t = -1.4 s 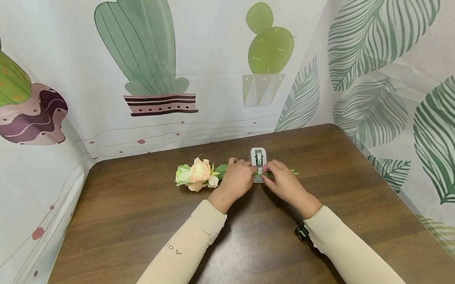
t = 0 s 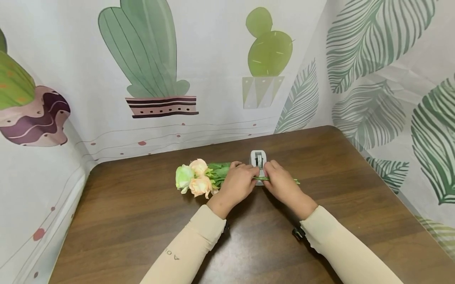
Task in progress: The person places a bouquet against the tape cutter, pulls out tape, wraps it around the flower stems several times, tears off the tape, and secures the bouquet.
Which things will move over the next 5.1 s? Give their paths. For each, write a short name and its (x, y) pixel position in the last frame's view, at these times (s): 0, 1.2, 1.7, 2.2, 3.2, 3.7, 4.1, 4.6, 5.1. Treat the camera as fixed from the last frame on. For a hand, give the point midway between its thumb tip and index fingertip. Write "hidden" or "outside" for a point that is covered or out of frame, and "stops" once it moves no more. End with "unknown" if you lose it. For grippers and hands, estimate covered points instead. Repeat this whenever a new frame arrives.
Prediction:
bouquet of pale roses: (222, 176) (222, 182) (222, 182) (222, 182) (221, 182) (214, 177) (208, 171) (204, 170) (200, 168)
left hand: (250, 179) (249, 183) (250, 184) (251, 183) (251, 186) (243, 181) (239, 175) (232, 175) (229, 175)
right hand: (260, 177) (258, 178) (258, 177) (257, 177) (262, 177) (254, 181) (247, 178) (243, 177) (236, 178)

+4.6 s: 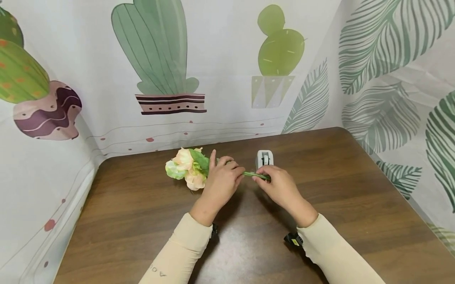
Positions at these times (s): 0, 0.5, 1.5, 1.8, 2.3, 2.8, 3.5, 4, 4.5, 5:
bouquet of pale roses: (210, 169) (207, 166) (207, 160) (214, 150) (213, 150) (212, 153) (215, 151) (220, 151) (215, 158) (213, 176)
left hand: (239, 174) (236, 174) (233, 174) (236, 174) (234, 168) (231, 170) (231, 170) (228, 165) (218, 165) (214, 182)
right hand: (249, 176) (243, 178) (240, 178) (242, 172) (238, 172) (236, 175) (237, 180) (231, 184) (224, 187) (221, 201)

